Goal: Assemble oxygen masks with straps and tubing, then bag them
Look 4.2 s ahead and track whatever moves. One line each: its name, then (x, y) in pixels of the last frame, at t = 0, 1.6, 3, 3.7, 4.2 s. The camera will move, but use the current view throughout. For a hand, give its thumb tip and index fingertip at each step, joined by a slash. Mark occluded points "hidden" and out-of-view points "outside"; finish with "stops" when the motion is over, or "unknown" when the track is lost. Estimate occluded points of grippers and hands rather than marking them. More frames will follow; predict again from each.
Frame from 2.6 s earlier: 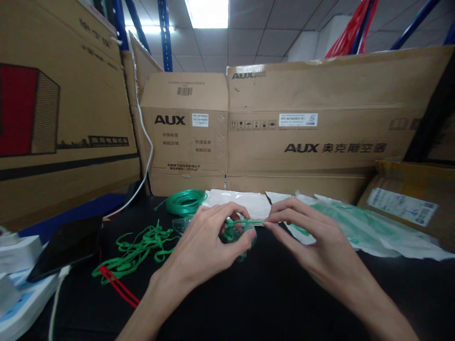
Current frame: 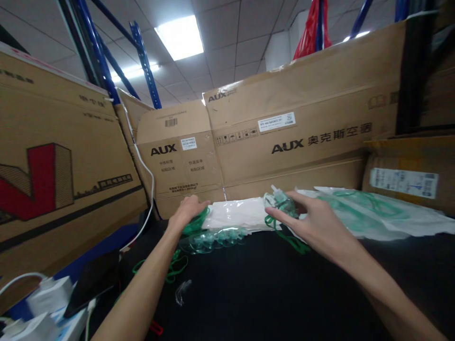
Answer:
clear oxygen mask with green strap: (280, 205) (293, 192) (306, 246) (299, 256) (292, 238)
coil of green oxygen tubing: (195, 220) (185, 159) (256, 321) (231, 323) (241, 295)
left hand: (210, 202)/(203, 204) (191, 131)/(186, 144) (220, 273)/(219, 276) (245, 274)/(249, 271) (216, 276)/(217, 263)
right hand: (268, 208)/(272, 202) (280, 195)/(284, 188) (293, 268)/(287, 242) (287, 278)/(282, 259) (282, 255)/(286, 248)

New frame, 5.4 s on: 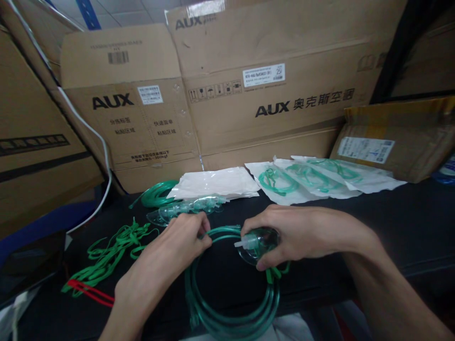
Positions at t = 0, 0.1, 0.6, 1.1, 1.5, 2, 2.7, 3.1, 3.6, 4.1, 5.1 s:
clear oxygen mask with green strap: (257, 244) (258, 243) (256, 244) (251, 238) (251, 211) (253, 214) (251, 215) (246, 216) (245, 211) (247, 213) (242, 209)
coil of green oxygen tubing: (232, 284) (229, 279) (229, 278) (227, 276) (228, 276) (229, 276) (228, 272) (226, 275) (225, 278) (226, 274) (226, 279)
left hand: (202, 237)/(205, 232) (203, 229)/(207, 222) (212, 213)/(212, 220) (211, 216)/(214, 210) (208, 216)/(212, 214) (210, 216)/(213, 215) (223, 219)/(226, 220) (221, 212)/(223, 215) (221, 211)/(225, 212) (220, 214)/(225, 212) (213, 210)/(218, 220)
right hand: (260, 272)/(249, 247) (260, 269)/(249, 246) (257, 270)/(246, 247) (252, 259)/(238, 232) (237, 224)/(242, 208) (240, 224)/(237, 211) (238, 229)/(232, 216) (231, 220)/(229, 218) (230, 213)/(239, 222) (230, 215)/(244, 225) (226, 207)/(228, 216)

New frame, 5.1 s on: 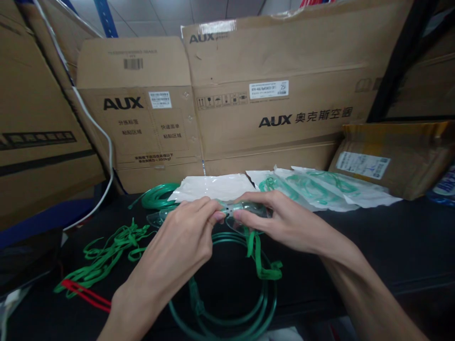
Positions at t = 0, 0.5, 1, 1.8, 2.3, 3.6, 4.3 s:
clear oxygen mask with green strap: (245, 216) (237, 219) (240, 217) (234, 212) (238, 214) (233, 214) (248, 216)
coil of green oxygen tubing: (227, 286) (223, 288) (227, 286) (223, 285) (222, 286) (213, 297) (207, 282)
left hand: (216, 215)/(221, 226) (213, 212)/(208, 234) (215, 211)/(220, 213) (210, 212)/(218, 214) (215, 212)/(219, 210) (211, 210)/(214, 226) (193, 240)/(194, 243)
right hand: (231, 213)/(231, 222) (221, 229)/(216, 221) (228, 213)/(232, 230) (223, 219)/(217, 205) (224, 212)/(226, 221) (226, 221)/(208, 212) (231, 227)/(230, 209)

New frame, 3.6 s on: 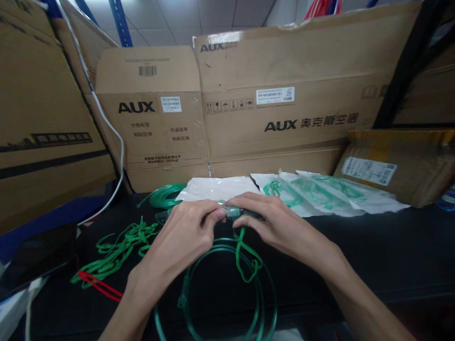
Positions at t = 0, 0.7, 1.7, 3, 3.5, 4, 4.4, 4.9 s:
clear oxygen mask with green strap: (240, 214) (254, 217) (260, 221) (262, 222) (262, 226) (259, 225) (253, 215) (256, 205)
coil of green oxygen tubing: (222, 292) (213, 280) (228, 284) (238, 281) (256, 280) (287, 286) (274, 261) (275, 264)
left hand: (220, 209)/(222, 225) (201, 238)/(201, 242) (205, 246)/(202, 245) (216, 249)/(213, 243) (226, 253)/(222, 255) (229, 272)/(244, 270) (244, 237)/(245, 228) (239, 227)/(244, 217)
right hand: (235, 220)/(218, 211) (239, 227)/(237, 209) (253, 233)/(244, 219) (255, 234)/(250, 217) unknown

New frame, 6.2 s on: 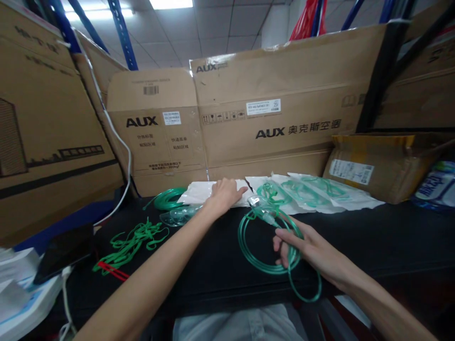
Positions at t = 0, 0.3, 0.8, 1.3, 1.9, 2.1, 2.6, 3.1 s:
clear oxygen mask with green strap: (263, 207) (263, 209) (265, 210) (271, 215) (282, 233) (277, 233) (279, 223) (279, 228)
coil of green oxygen tubing: (272, 244) (272, 244) (272, 242) (276, 252) (293, 286) (300, 291) (302, 272) (301, 274)
white and clear packaging bag: (213, 191) (213, 191) (216, 193) (225, 193) (236, 207) (242, 204) (234, 207) (225, 202)
left hand: (246, 190)/(235, 189) (243, 195)/(238, 189) (245, 197)/(241, 190) (243, 186)/(242, 188) (256, 216)/(262, 220) (260, 216)/(265, 221) (258, 220)/(263, 225) (270, 225)/(278, 221)
right hand: (274, 228)/(277, 236) (275, 227)/(277, 238) (276, 227)/(278, 239) (283, 233)/(283, 248) (296, 257)/(300, 276) (295, 257)/(299, 279) (298, 243)/(304, 265) (290, 242)/(303, 269)

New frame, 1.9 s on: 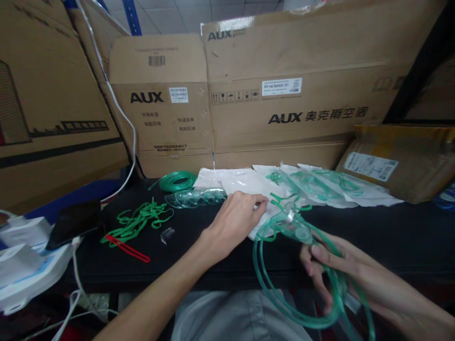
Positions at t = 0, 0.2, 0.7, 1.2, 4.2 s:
clear oxygen mask with green strap: (290, 223) (285, 222) (287, 212) (287, 217) (251, 223)
coil of green oxygen tubing: (300, 275) (306, 280) (309, 262) (308, 264) (289, 260)
white and clear packaging bag: (246, 192) (253, 189) (244, 192) (235, 185) (239, 217)
left hand: (264, 204)/(270, 208) (269, 204)/(273, 209) (266, 208)/(270, 214) (278, 214)/(287, 210) (306, 251)/(319, 242)
right hand: (307, 247)/(308, 266) (303, 247)/(305, 268) (308, 234)/(311, 256) (300, 232)/(310, 259) (298, 249)/(291, 224)

